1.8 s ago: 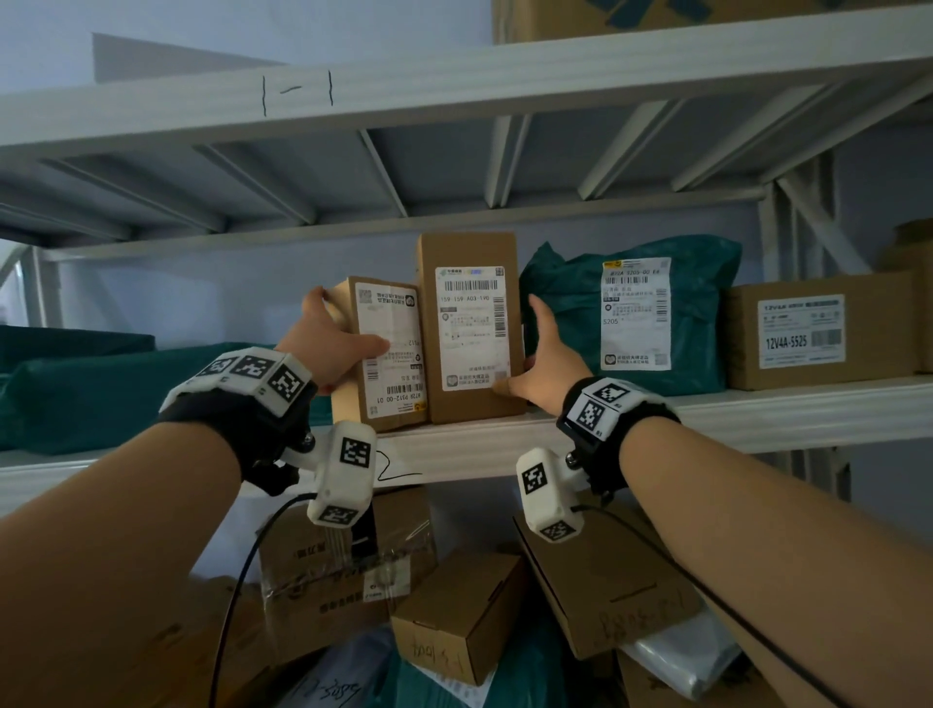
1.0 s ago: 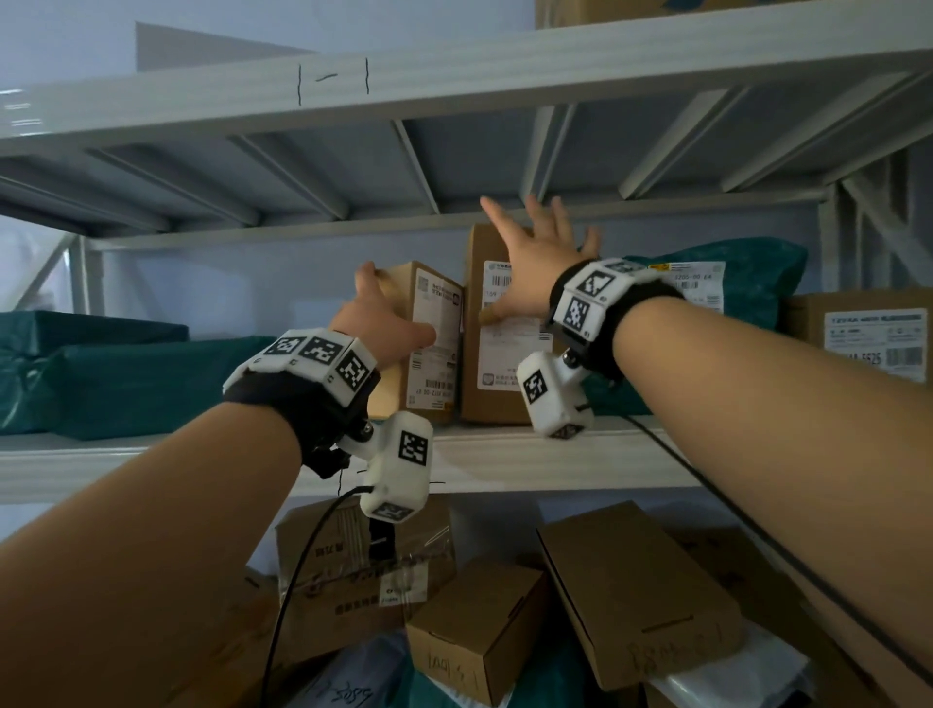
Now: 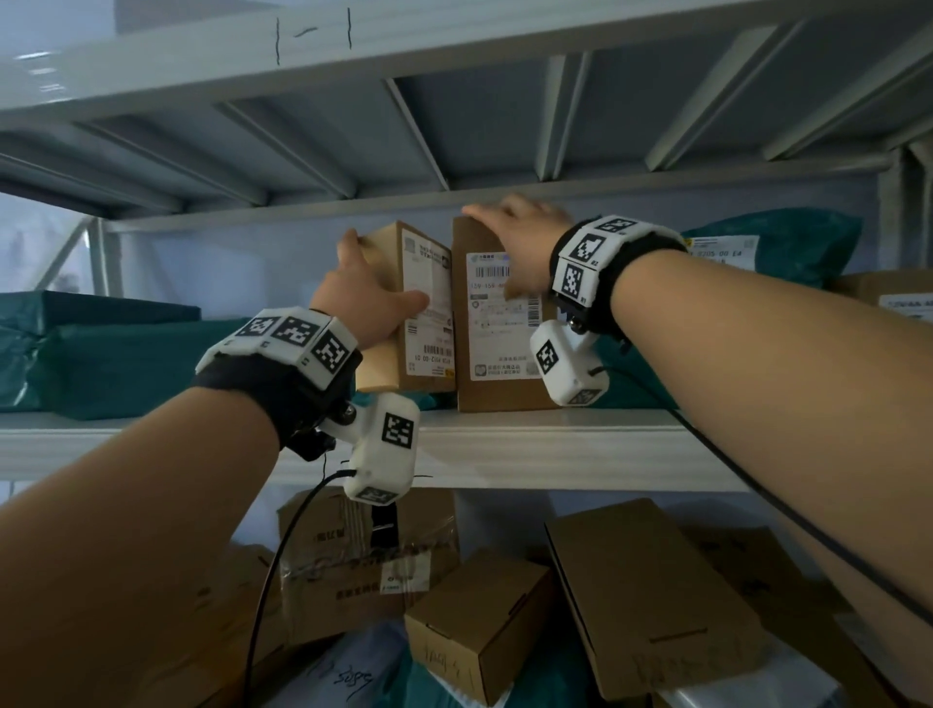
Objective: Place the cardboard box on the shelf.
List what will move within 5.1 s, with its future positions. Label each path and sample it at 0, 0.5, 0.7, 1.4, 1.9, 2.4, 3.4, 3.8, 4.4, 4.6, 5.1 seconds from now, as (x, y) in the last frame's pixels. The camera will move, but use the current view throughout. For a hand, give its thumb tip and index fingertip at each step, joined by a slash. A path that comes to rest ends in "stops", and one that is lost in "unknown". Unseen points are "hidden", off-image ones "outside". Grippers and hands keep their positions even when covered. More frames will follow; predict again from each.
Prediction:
small cardboard box with white label: (413, 309) (419, 321) (408, 309) (420, 311) (429, 297) (440, 284) (462, 290) (463, 329) (488, 339) stops
tall cardboard box with white label: (503, 314) (505, 316) (503, 313) (542, 309) (580, 305) stops
left hand: (420, 292)/(351, 229) (428, 301)/(366, 233) (419, 294)/(353, 216) (430, 300)/(377, 210) (435, 282)/(378, 193) (442, 266)/(382, 184) (437, 265)/(395, 227) (462, 309)/(420, 246) (474, 318)/(448, 259) (477, 317)/(456, 271) (471, 323)/(464, 272)
right hand: (505, 294)/(468, 204) (469, 268)/(444, 230) (457, 280)/(440, 251) (477, 303)/(489, 270) (513, 301)/(520, 264) (494, 250)/(491, 228) (474, 231)/(486, 210) (477, 240)/(478, 217) (546, 237)/(534, 246) (541, 380)/(533, 386) (546, 402)/(537, 403)

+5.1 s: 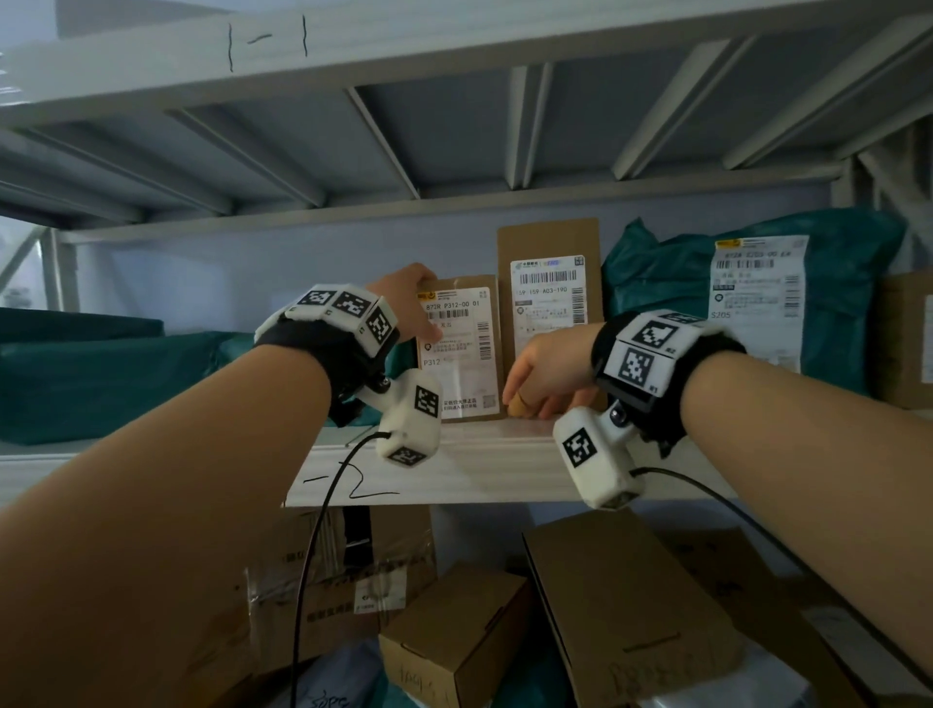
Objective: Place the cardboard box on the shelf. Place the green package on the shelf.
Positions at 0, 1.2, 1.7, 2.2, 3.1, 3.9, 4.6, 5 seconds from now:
small cardboard box with white label: (461, 349) (430, 321) stops
large green plastic package: (350, 387) (350, 387) (219, 386) (261, 378) (252, 379) (210, 379) (139, 316) (142, 309)
wide green plastic package: (109, 385) (109, 385) outside (17, 389) (42, 391) outside outside outside
left hand: (438, 333)/(431, 281) (304, 323)/(280, 313) (213, 370)/(202, 347) (171, 370)/(183, 337) (139, 361)/(130, 333) (137, 336)/(128, 328) (214, 380)/(226, 292) (234, 341)/(205, 240)
right hand: (515, 411)/(507, 413) (398, 363)/(419, 358) (392, 353)/(395, 358) (390, 386)/(415, 365) (395, 364)/(412, 350) (390, 363)/(380, 364) (361, 256)/(356, 257) (360, 231)/(344, 237)

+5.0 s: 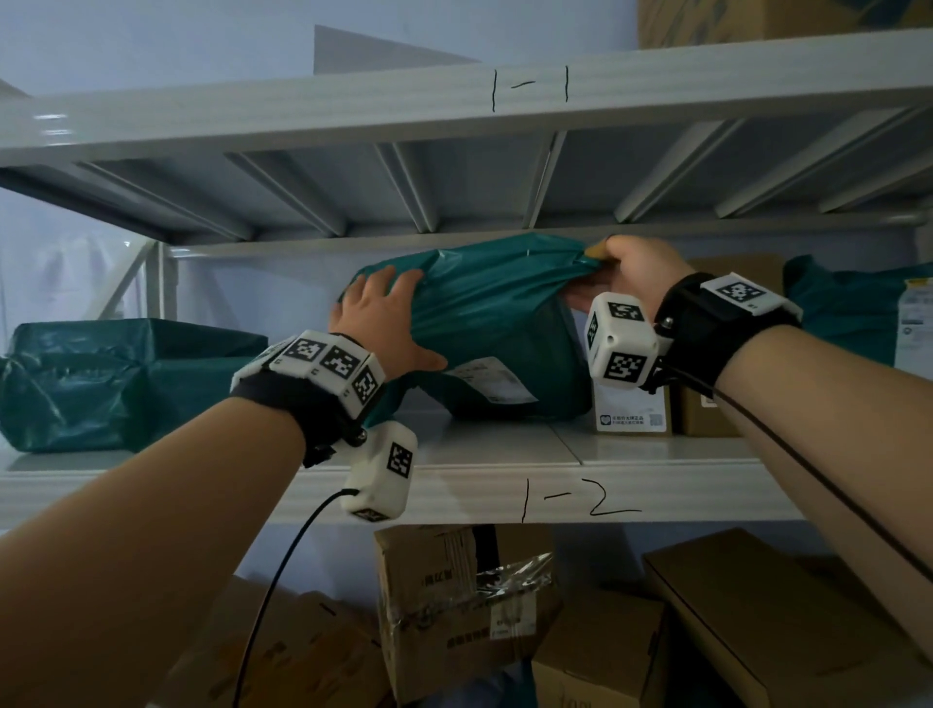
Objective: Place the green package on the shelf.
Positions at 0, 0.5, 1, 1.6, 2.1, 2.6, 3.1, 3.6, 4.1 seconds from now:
large green plastic package: (478, 328) (485, 316) (482, 315) (511, 305) (501, 293) (491, 305) (488, 311) (502, 311) (524, 315)
left hand: (448, 360)/(418, 262) (430, 316)/(401, 212) (413, 308)/(389, 304) (441, 264)/(410, 288) (418, 195)/(387, 228) (422, 292)/(392, 282) (418, 315)/(407, 332) (455, 345)/(419, 339) (465, 344)/(449, 344)
right hand: (588, 260)/(562, 265) (593, 228)/(575, 226) (605, 229)/(584, 227) (551, 325)/(574, 309) (573, 242)/(594, 267) (566, 270)/(579, 259) (598, 295)/(600, 278) (619, 327)/(612, 301) (612, 330)/(606, 314)

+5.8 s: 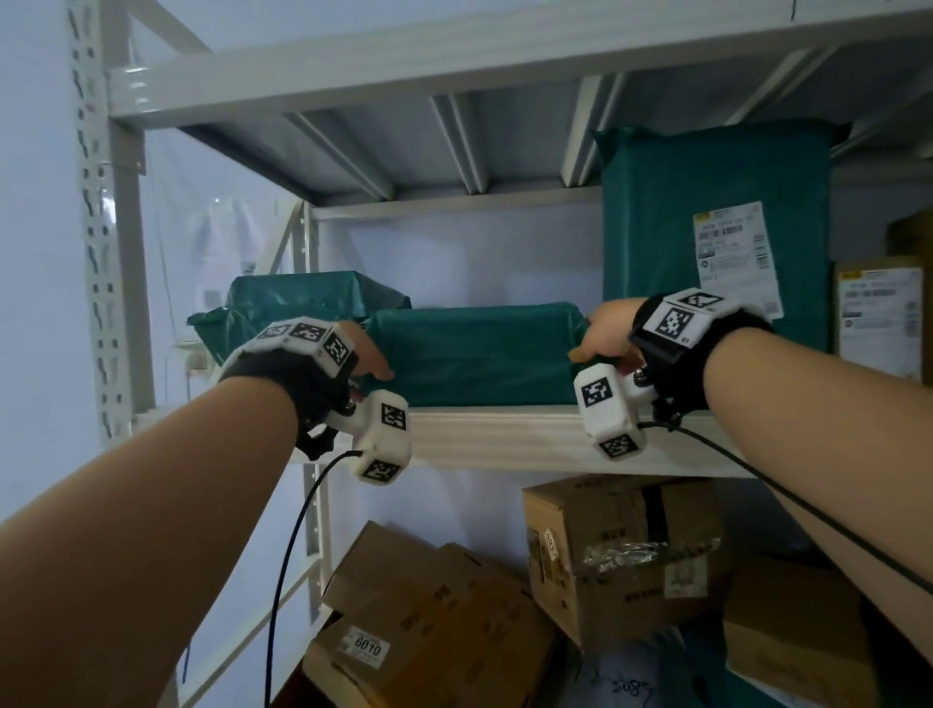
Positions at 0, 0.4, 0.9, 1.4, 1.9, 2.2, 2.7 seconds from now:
wide green plastic package: (475, 355) (493, 302) (518, 267) (522, 265) (516, 264) (505, 261) (512, 277)
left hand: (394, 377)/(370, 369) (388, 267)/(387, 278) (455, 252)/(424, 223) (469, 213)/(420, 222) (447, 260)/(433, 285) (435, 240)/(417, 269) (485, 324)/(448, 295)
right hand: (566, 351)/(593, 357) (634, 260)/(628, 244) (674, 149)/(685, 140) (613, 283)/(593, 245) (576, 241)/(591, 259) (573, 215)/(599, 263) (583, 268)/(587, 251)

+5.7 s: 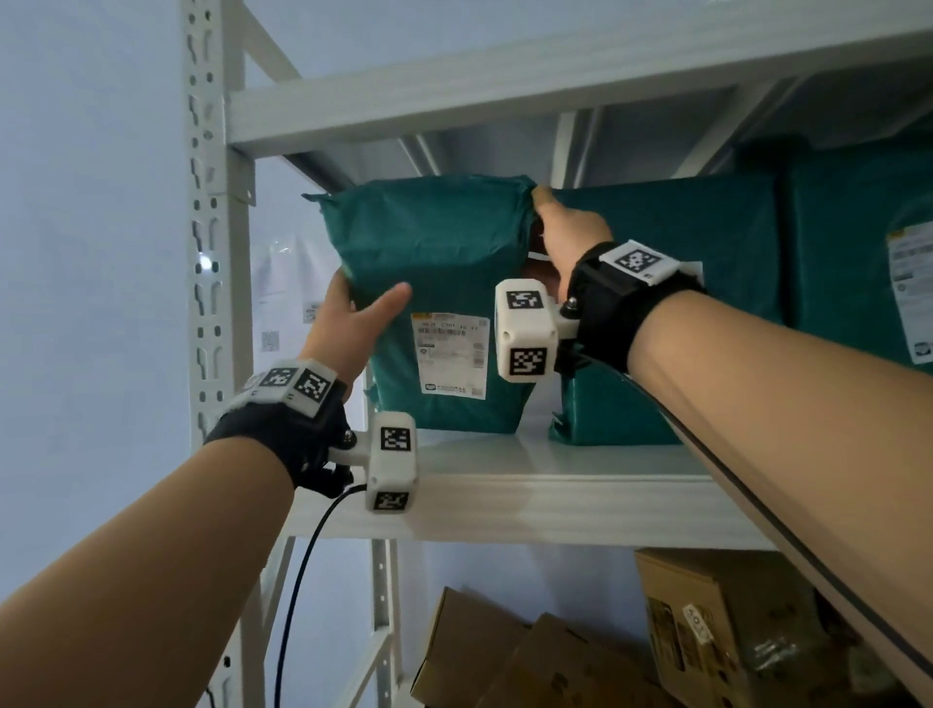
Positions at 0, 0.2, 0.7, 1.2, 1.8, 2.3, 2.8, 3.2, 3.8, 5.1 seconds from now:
narrow green plastic package: (437, 304) (449, 302) (449, 309) (455, 318) (460, 323) (464, 326) (468, 325) (470, 325) (461, 323) (472, 322)
left hand: (399, 292)/(377, 271) (377, 272)/(370, 262) (386, 310)/(394, 319) (387, 336)/(394, 342) (406, 404)/(403, 400) (406, 402)/(393, 403) (411, 403)/(408, 399) (430, 386)/(423, 385) (408, 405)/(411, 402) (418, 414)/(419, 401)
right hand: (523, 185)/(511, 233) (521, 193)/(508, 221) (503, 279)/(505, 307) (512, 367)/(510, 369) (513, 370)/(520, 370) (523, 356)/(513, 360) (511, 364)/(504, 372) (517, 368)/(510, 367) (517, 399)/(515, 399) (502, 397)/(502, 399)

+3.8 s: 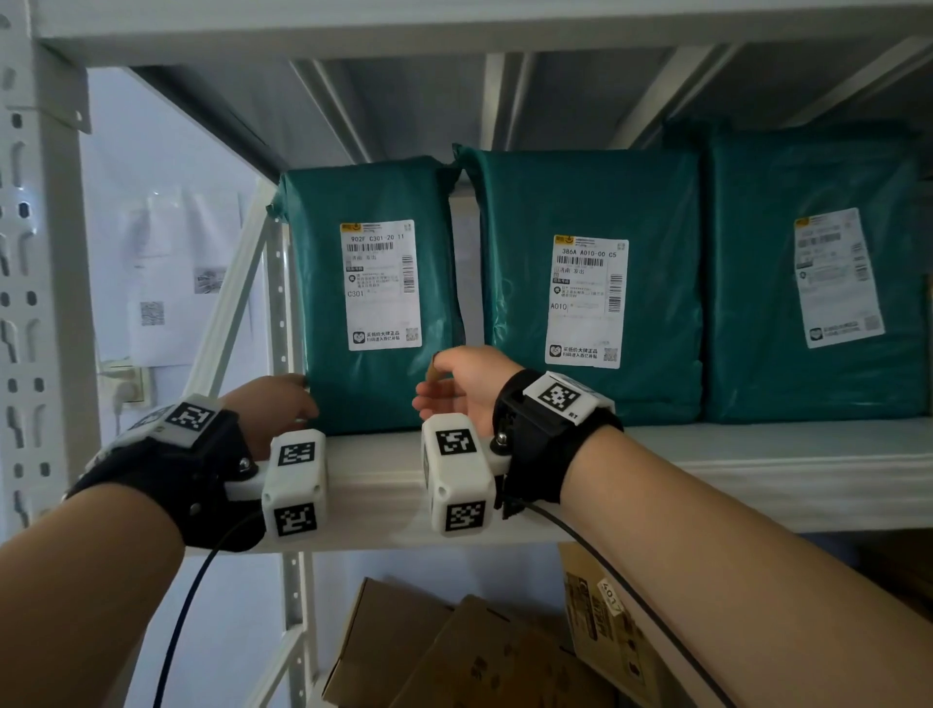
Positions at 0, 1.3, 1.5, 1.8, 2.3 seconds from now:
narrow green plastic package: (373, 296) (385, 296) (380, 294) (381, 294) (400, 295)
left hand: (312, 389)/(318, 386) (324, 400)/(327, 385) (308, 420)/(316, 404) (307, 407)/(315, 383) (310, 429)/(328, 357)
right hand: (434, 383)/(431, 383) (417, 380)/(416, 384) (431, 389)/(428, 389) (440, 349)/(457, 322) (423, 348)/(419, 348)

